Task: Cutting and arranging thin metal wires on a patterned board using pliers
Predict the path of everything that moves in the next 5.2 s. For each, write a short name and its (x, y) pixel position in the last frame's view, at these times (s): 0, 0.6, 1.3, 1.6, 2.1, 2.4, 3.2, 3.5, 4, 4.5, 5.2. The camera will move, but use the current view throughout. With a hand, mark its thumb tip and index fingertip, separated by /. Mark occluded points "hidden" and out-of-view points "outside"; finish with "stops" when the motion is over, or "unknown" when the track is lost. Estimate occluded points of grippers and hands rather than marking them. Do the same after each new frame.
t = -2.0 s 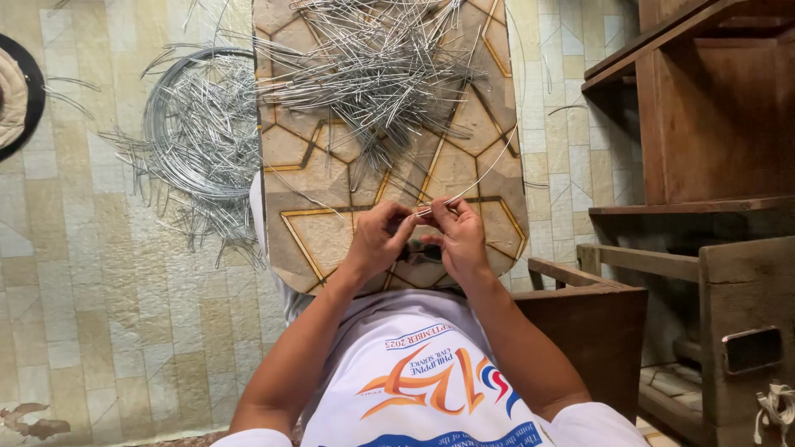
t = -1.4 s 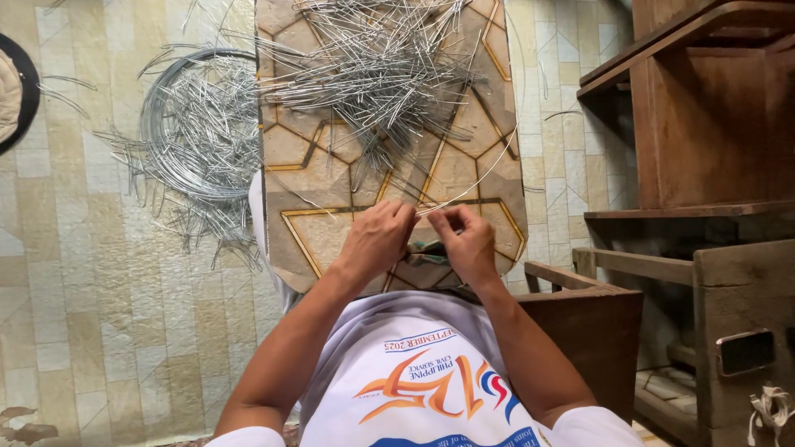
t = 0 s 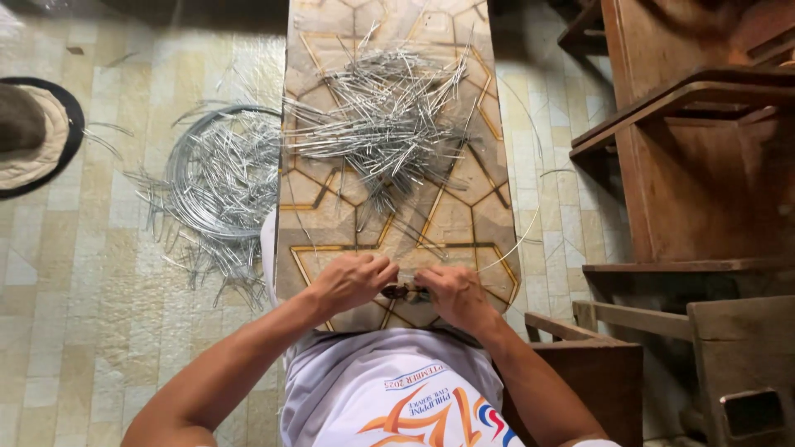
left hand: (392, 274)/(387, 273) (390, 275)/(385, 268) (391, 275)/(376, 278) (381, 280)/(377, 281) (379, 285)/(376, 282) (385, 279)/(379, 277) (390, 282)/(394, 279) (395, 272)/(396, 272) (399, 276)/(398, 273) (397, 280)/(397, 275) (378, 287)/(392, 276)

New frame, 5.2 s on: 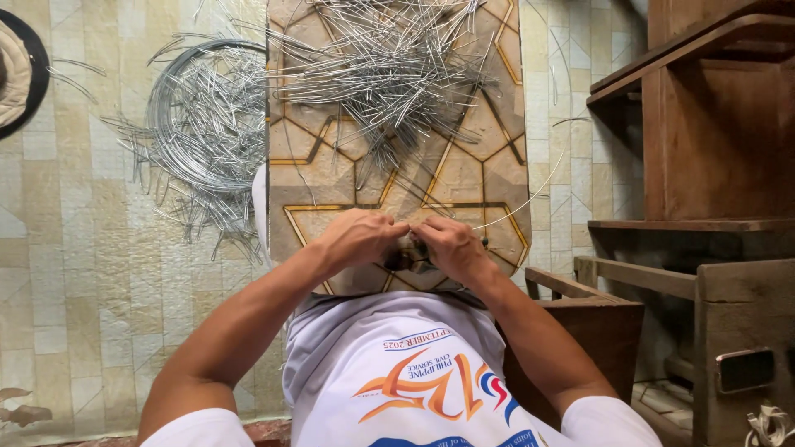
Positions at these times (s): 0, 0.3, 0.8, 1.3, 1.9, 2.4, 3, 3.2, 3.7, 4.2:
green-handled cutting pliers: (411, 258) (411, 258) (411, 258) (428, 258) (454, 276) (457, 269) (450, 264) (449, 263) (449, 262) (462, 270)
long curved metal wire: (568, 143) (568, 139) (563, 130) (555, 133) stops
left hand: (380, 246)/(395, 234) (385, 240)/(394, 233) (394, 229)/(395, 227) (398, 229)/(396, 225) (395, 236)/(396, 224) (395, 229)/(397, 223) (396, 234)/(396, 222) (397, 236)/(396, 221) (394, 233)/(398, 224) (403, 243)/(406, 241)
right hand: (419, 234)/(419, 239) (419, 232)/(418, 238) (417, 235)/(419, 212) (430, 285)/(443, 258) (466, 282)/(470, 297) (456, 264)/(451, 279) (447, 259)/(444, 276) (450, 260)/(447, 276) (450, 263)/(449, 276) (460, 273)/(451, 266)

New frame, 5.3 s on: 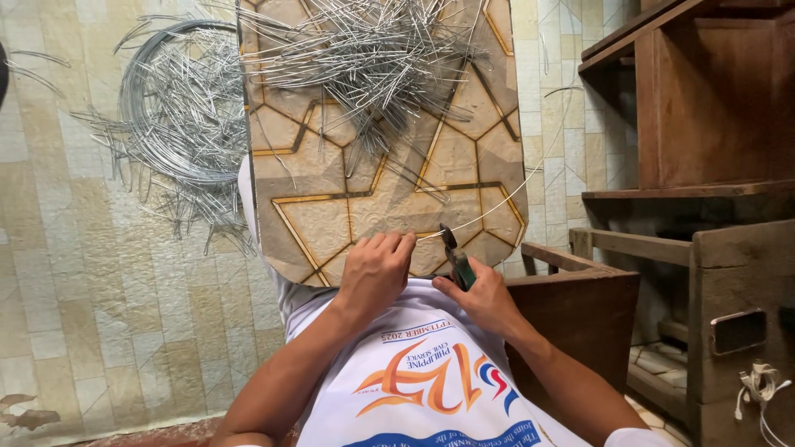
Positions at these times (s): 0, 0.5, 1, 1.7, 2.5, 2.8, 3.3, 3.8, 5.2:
green-handled cutting pliers: (458, 262) (457, 259) (466, 273) (476, 275) (469, 276) (467, 275) (467, 273) (455, 262) (425, 247)
long curved metal wire: (553, 147) (545, 138) (552, 139) (556, 123) (553, 130) (551, 135) (538, 159) (523, 133) (524, 116)
left hand: (406, 252)/(409, 249) (415, 248)/(415, 236) (445, 255)/(468, 243) (444, 254)/(468, 232) (447, 256)/(465, 243) (444, 257)/(466, 241) (446, 255)/(466, 243) (409, 243)/(434, 238) (427, 186)/(428, 178)
right hand: (432, 280)/(454, 283) (436, 274)/(452, 281) (439, 299)/(457, 290) (450, 306)/(462, 267) (441, 295)/(462, 288) (442, 289)/(461, 288) (448, 283)/(465, 285) (463, 280)/(464, 248) (459, 209)/(453, 207)

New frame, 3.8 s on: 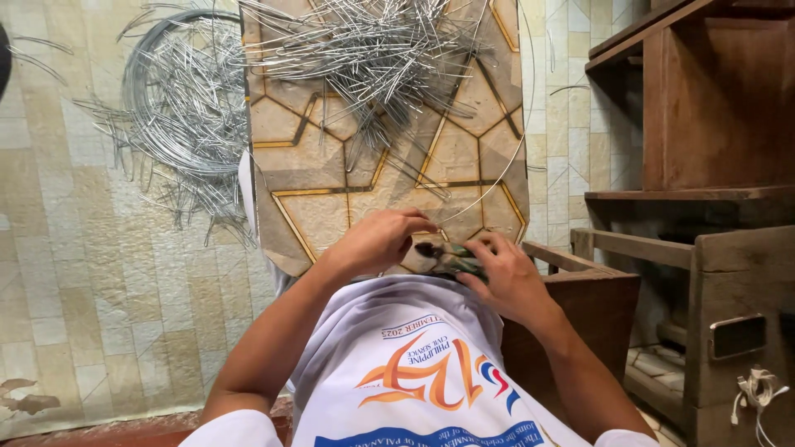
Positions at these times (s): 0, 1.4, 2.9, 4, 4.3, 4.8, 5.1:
green-handled cutting pliers: (455, 258) (426, 245) stops
long curved metal wire: (525, 129) (528, 111) (539, 98) (537, 105) (542, 105) (546, 109) (549, 108)
small bunch of short wire pieces: hidden (431, 185) (371, 180) (354, 180) (371, 191) stops
left hand: (408, 238)/(433, 234) (427, 181)/(429, 173) (373, 181)/(372, 167) (379, 185)/(365, 177) (379, 202)/(384, 197) (360, 208)/(374, 201) (357, 210)/(372, 204)
right hand: (462, 277)/(464, 244) (459, 205)/(454, 202) (411, 194)/(411, 184) (409, 194)/(412, 191) (403, 202)/(406, 198) (406, 204)/(403, 204) (415, 206)/(401, 211)

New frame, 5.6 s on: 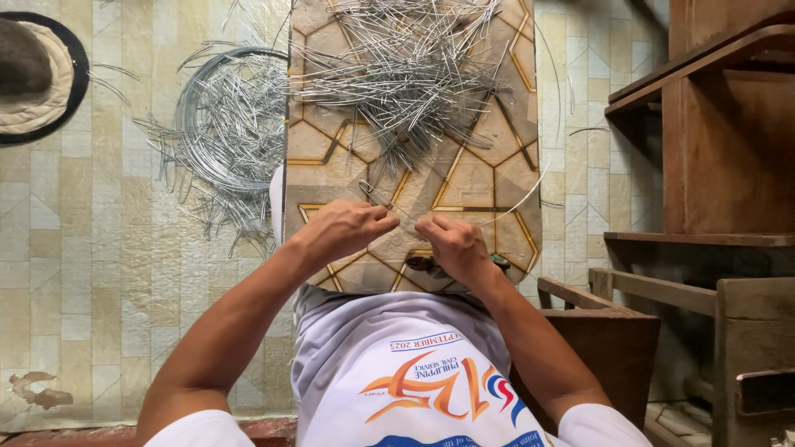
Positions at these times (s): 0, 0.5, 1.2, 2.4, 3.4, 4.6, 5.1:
small bunch of short wire pieces: (393, 210) (369, 192) (389, 212) (400, 202) (401, 208) (402, 208) (389, 211)
left hand: (374, 226)/(382, 229) (356, 184)/(359, 175) (370, 215)/(373, 206) (387, 203)/(393, 186) (379, 199)/(388, 194) (402, 207)/(411, 201) (430, 227)/(428, 218)
right hand: (429, 228)/(415, 230) (446, 225)/(442, 219) (441, 222)/(438, 205) (446, 222)/(448, 219) (441, 221)/(438, 213) (441, 224)/(439, 222) (433, 224)/(431, 223)

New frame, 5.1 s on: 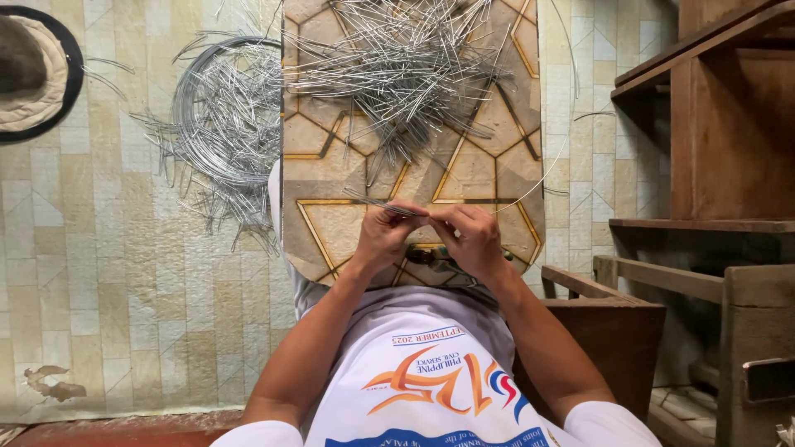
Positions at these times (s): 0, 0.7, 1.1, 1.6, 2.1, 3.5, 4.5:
long curved metal wire: (570, 124) (564, 123) (566, 122) (572, 123) (575, 122) (557, 120) (546, 122)
small bunch of short wire pieces: (386, 206) (384, 207) (388, 208) (400, 218) (416, 218) (409, 191) (409, 191)
left hand: (429, 222)/(426, 213) (423, 216)/(420, 212) (423, 216)/(422, 213) (423, 218)/(427, 221) (425, 224)/(428, 224) (429, 217)/(432, 216) (454, 232)/(449, 232)
right hand: (432, 218)/(429, 218) (433, 218)/(428, 213) (435, 219)/(430, 217) (434, 220)/(428, 218) (434, 219)/(428, 213) (442, 209)/(457, 187) (448, 219)/(473, 210)

